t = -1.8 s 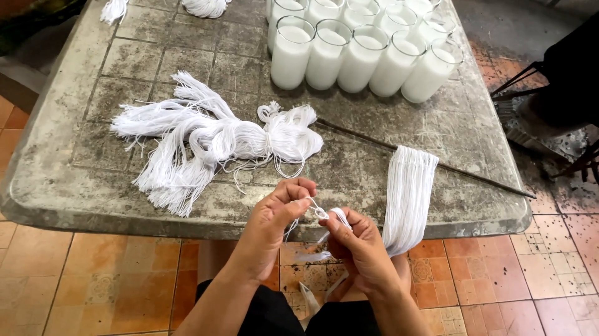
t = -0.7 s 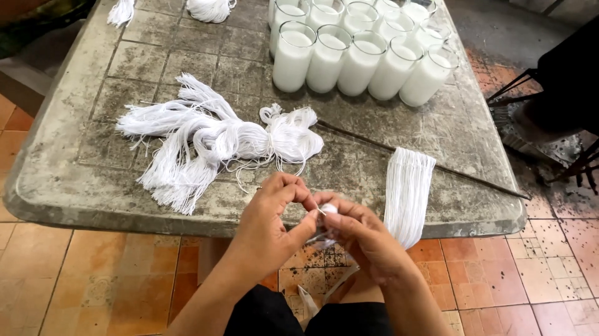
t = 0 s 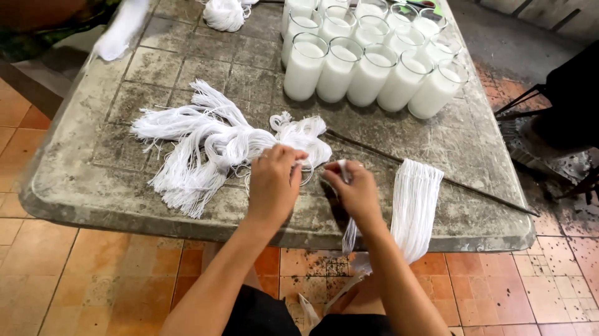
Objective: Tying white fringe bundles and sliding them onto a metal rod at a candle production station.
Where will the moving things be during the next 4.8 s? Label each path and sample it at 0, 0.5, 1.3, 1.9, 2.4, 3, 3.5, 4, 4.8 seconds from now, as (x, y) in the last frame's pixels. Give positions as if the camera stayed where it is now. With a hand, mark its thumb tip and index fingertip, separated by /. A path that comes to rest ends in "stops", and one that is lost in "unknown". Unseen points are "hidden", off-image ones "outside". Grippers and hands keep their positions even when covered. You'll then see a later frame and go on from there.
small white string bundle: (345, 174) (336, 167) (365, 163) (517, 205) (341, 219) (355, 224) (388, 232) (398, 230) (373, 202)
single white string: hidden hidden (341, 158) (432, 190) (321, 234) (313, 329) (326, 322) (319, 301) (323, 205)
left hand: (297, 165)/(305, 158) (302, 166)/(309, 163) (332, 184)/(328, 159) (356, 200)/(360, 202) (313, 233)/(310, 231) (303, 233)/(303, 235) (318, 325)/(329, 305) (332, 283)/(331, 283) (284, 205)/(289, 197)
right hand: (322, 172)/(326, 168) (313, 172)/(320, 170) (349, 164)/(352, 164) (523, 183)/(535, 190) (329, 234)/(329, 221) (338, 228)/(337, 223) (375, 230)/(370, 226) (386, 232)/(381, 227) (359, 200)/(361, 204)

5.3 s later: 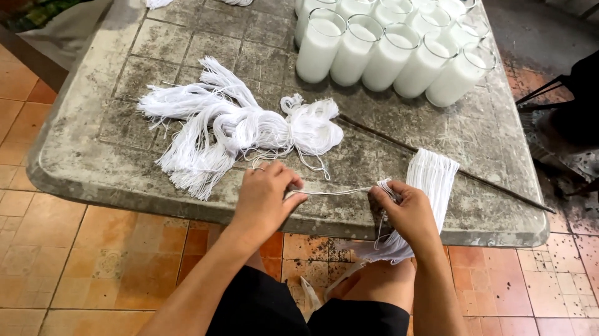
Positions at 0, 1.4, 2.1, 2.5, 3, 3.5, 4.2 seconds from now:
small white string bundle: (386, 189) (353, 213) (363, 211) (368, 207) (361, 209) (352, 214) (361, 213)
single white string: (332, 193) (339, 210) (344, 217) (349, 215) (347, 209) (340, 217) (346, 217)
left hand: (302, 197)/(299, 192) (336, 212)/(330, 214) (337, 211)/(340, 211) (346, 228)/(342, 226) (346, 216)/(340, 212) (344, 222)/(328, 217) (345, 218)/(341, 210)
right hand: (377, 191)/(378, 193) (341, 219)/(342, 220) (351, 215)/(347, 213) (360, 209)/(354, 204) (352, 211)/(349, 211) (346, 218)/(345, 228) (339, 234)/(337, 217)

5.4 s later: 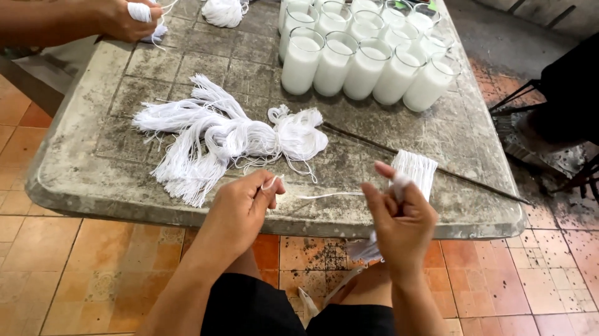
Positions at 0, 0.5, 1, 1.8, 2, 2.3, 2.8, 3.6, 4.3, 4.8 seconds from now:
small white string bundle: (400, 188) (316, 196) (326, 191) (371, 195) (371, 192) (396, 182) (350, 177) (366, 207) (360, 208) (349, 208)
single white string: (323, 196) (291, 191) (304, 187) (283, 161) (280, 161) (296, 167) (323, 183) (317, 213) (342, 215) (332, 217)
left hand: (274, 184)/(279, 201) (275, 178)/(282, 187) (290, 174)/(293, 180) (132, 106)/(136, 109) (130, 104)/(135, 109) (173, 117)/(179, 119) (309, 192)/(313, 200) (343, 216)/(340, 211) (337, 212)/(336, 210) (327, 214)/(325, 215)
right hand: (373, 184)/(385, 174) (305, 205)/(309, 206) (311, 205)/(314, 193) (366, 193)/(359, 200) (367, 192)/(358, 199) (376, 187)/(377, 179) (326, 195)/(331, 184) (350, 219)/(351, 219) (345, 221)/(348, 222) (342, 216)/(345, 223)

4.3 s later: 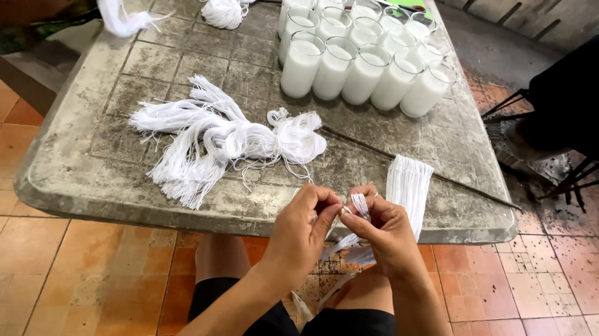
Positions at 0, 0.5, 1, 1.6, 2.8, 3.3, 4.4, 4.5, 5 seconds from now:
small white string bundle: (359, 204) (349, 205) (349, 214) (369, 201) (350, 210) (354, 211) (369, 220) (363, 218) (385, 210)
single white string: (343, 211) (332, 213) (327, 207) (319, 219) (334, 236) (340, 225) hidden hidden hidden
left hand: (339, 207)/(337, 206) (328, 210)/(326, 211) (313, 198)/(315, 203) (326, 201)/(326, 207) (328, 216)/(323, 224) (337, 232)/(332, 239) (340, 236)/(344, 256) (325, 238)/(327, 258) (251, 204)/(252, 212)
right hand: (345, 217)/(348, 218) (342, 213)/(345, 219) (341, 214)/(339, 224) (346, 210)/(345, 199) (336, 222)/(337, 212) (346, 215)/(348, 207) (393, 211)/(397, 216) (405, 203)/(398, 205) (571, 215)/(575, 219)

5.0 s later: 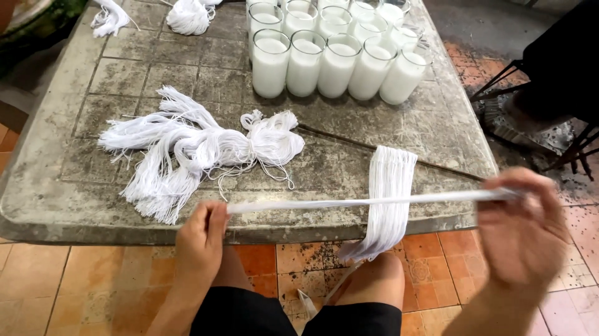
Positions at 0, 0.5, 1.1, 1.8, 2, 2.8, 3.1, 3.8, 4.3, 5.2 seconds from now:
metal rod hung with white fringe: (397, 155) (394, 157) (319, 182) (315, 189) (345, 191) (361, 191) (366, 211) (393, 150) (375, 160) (375, 160)
small white string bundle: (360, 202) (357, 297) (435, 202) (431, 206) (385, 198) (382, 230) (372, 263) (363, 263) hidden hidden
left hand: (227, 208)/(232, 216) (360, 160)/(353, 155) (272, 186)/(268, 177) (276, 191)/(270, 182) (295, 196)/(290, 181) (312, 197)/(302, 188) (321, 210)/(311, 203) (361, 145)/(354, 143) (255, 140)/(256, 129) (256, 140)/(258, 135)
right hand: (550, 189)/(553, 193) (387, 285)/(380, 291) (470, 189)/(463, 183) (450, 201)/(441, 194) (387, 217)/(382, 204) (379, 254)/(365, 262) (372, 299)/(370, 279) (348, 280)/(343, 266) (296, 182)/(294, 174) (287, 153)/(288, 155)

